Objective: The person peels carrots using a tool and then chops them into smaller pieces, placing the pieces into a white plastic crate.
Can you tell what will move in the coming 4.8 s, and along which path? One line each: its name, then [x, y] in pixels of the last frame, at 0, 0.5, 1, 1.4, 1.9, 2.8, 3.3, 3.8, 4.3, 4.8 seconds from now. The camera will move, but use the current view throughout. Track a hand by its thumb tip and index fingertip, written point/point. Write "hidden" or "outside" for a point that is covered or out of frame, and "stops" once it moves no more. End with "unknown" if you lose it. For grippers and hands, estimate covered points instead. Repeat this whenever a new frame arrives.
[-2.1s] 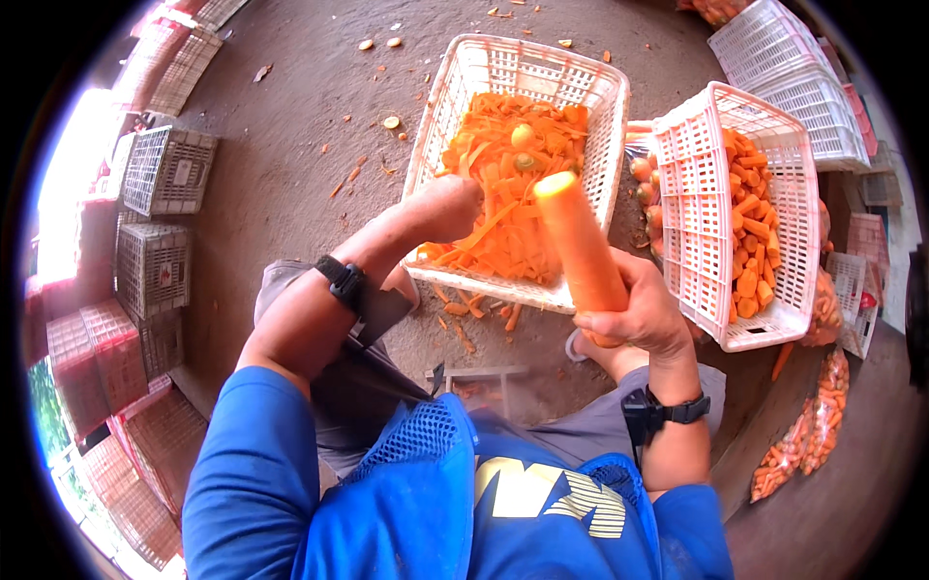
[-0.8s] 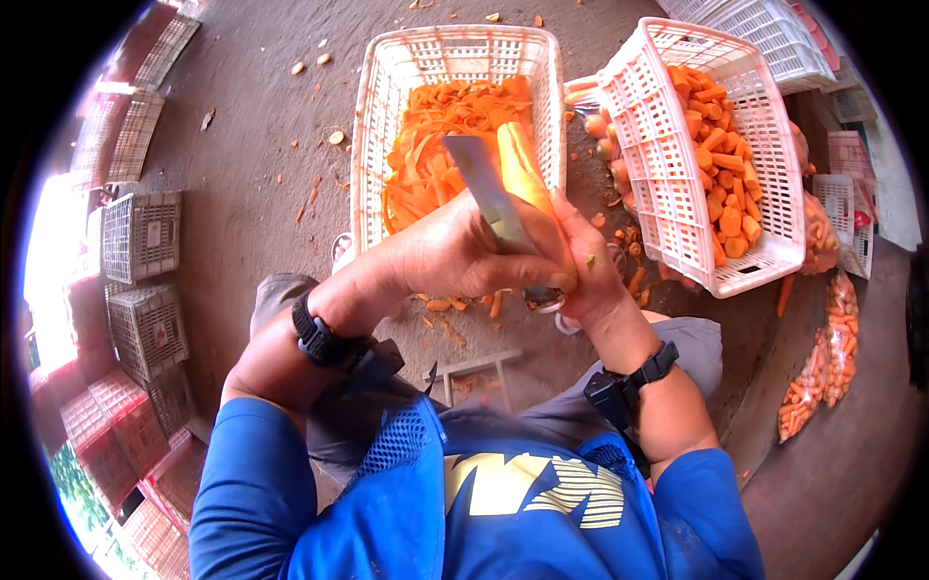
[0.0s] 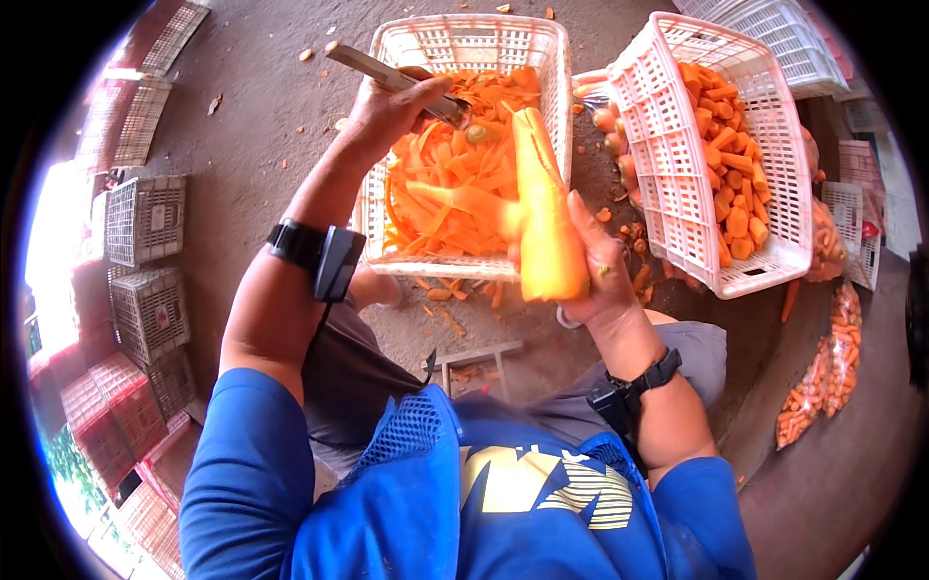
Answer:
large orange carrot: [546, 210] [526, 213] [550, 207] [529, 203] [524, 254] [532, 202] [524, 224] [530, 204] [517, 233] [528, 213]
long metal peeler knife: [398, 81] [489, 186] [411, 85] [494, 198] [448, 119] [501, 193] [382, 74] [502, 196] [381, 80] [504, 203]
left hand: [450, 79]/[447, 89] [533, 210]/[524, 218] [460, 83]/[459, 99] [544, 246]/[541, 244] [496, 141]/[487, 158] [547, 237]/[540, 238] [429, 71]/[426, 81] [555, 255]/[549, 248] [428, 79]/[424, 87] [550, 255]/[545, 249]
right hand: [582, 195]/[529, 198] [557, 200]/[500, 198] [584, 192]/[532, 195] [561, 189]/[491, 186] [549, 213]/[497, 225] [571, 185]/[502, 186] [562, 216]/[502, 233] [565, 189]/[505, 193] [553, 215]/[496, 245] [552, 200]/[494, 203]

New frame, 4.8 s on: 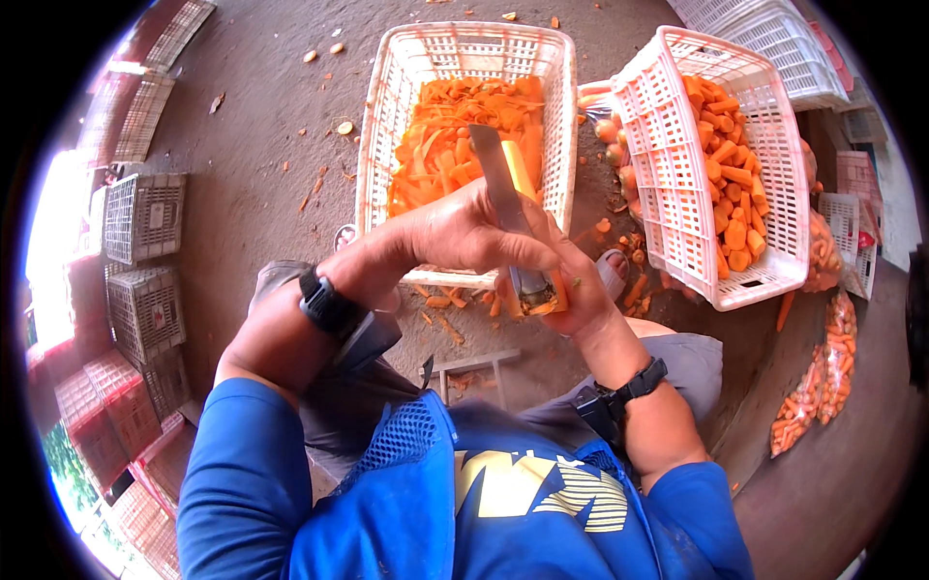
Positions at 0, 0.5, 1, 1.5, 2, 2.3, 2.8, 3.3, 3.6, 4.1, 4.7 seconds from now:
large orange carrot: [533, 225] [544, 225] [535, 224] [542, 221] [530, 215] [538, 215] [530, 231] [535, 215] [526, 240] [553, 213] [563, 213]
long metal peeler knife: [511, 215] [414, 94] [509, 213] [412, 95] [500, 205] [514, 200] [387, 84] [503, 200] [461, 147] [499, 194] [409, 110]
left hand: [555, 267]/[550, 261] [463, 96]/[458, 106] [541, 242]/[546, 239] [462, 100]/[458, 109] [550, 244]/[535, 249] [551, 226]/[537, 235] [436, 81]/[435, 88] [548, 232]/[534, 238] [495, 145]/[495, 156] [540, 212]/[532, 221] [465, 129]/[468, 125]
right hand: [557, 213]/[499, 214] [576, 212]/[525, 220] [558, 224]/[500, 225] [572, 209]/[519, 220] [560, 208]/[503, 198] [568, 208]/[520, 201] [566, 217]/[514, 227] [561, 202]/[509, 199] [555, 212]/[507, 218] [569, 196]/[524, 196] [582, 201]/[546, 200]

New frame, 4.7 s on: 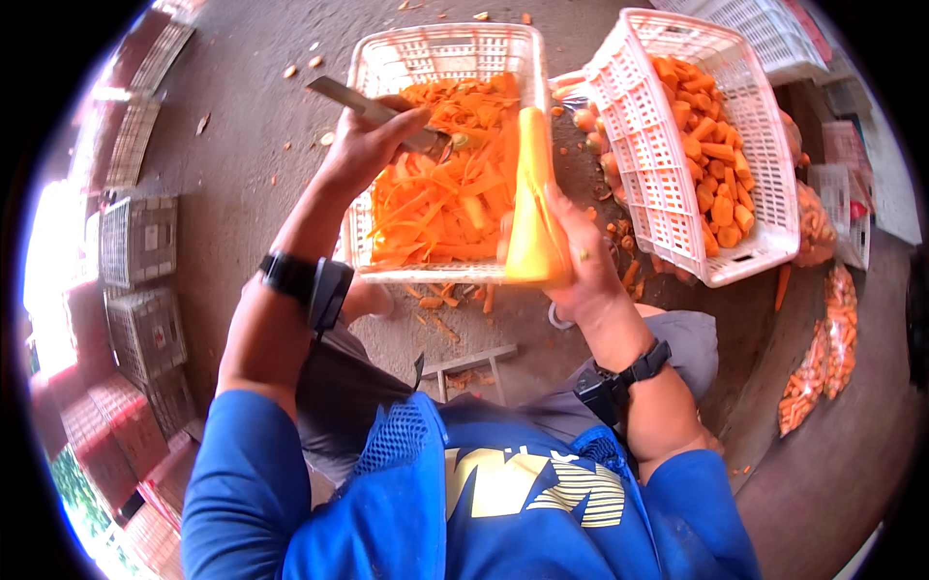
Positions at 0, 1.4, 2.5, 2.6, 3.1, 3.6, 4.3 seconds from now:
large orange carrot: [536, 200] [506, 143] [532, 271] [533, 271] [536, 260] [528, 265] [516, 254]
long metal peeler knife: [377, 115] [408, 164] [421, 135] [450, 147] [402, 128] [441, 136] [409, 116]
left hand: [433, 127]/[437, 123] [433, 152]/[443, 152] [465, 139]/[470, 146] [482, 145]/[487, 156] [441, 123]/[445, 135] [479, 138]/[479, 150] [455, 100]/[465, 105]
right hand: [554, 186]/[518, 189] [588, 192]/[563, 133] [496, 254]/[503, 205] [497, 252]/[500, 203] [534, 256]/[505, 222] [502, 235]/[500, 220] [526, 179]/[481, 206]

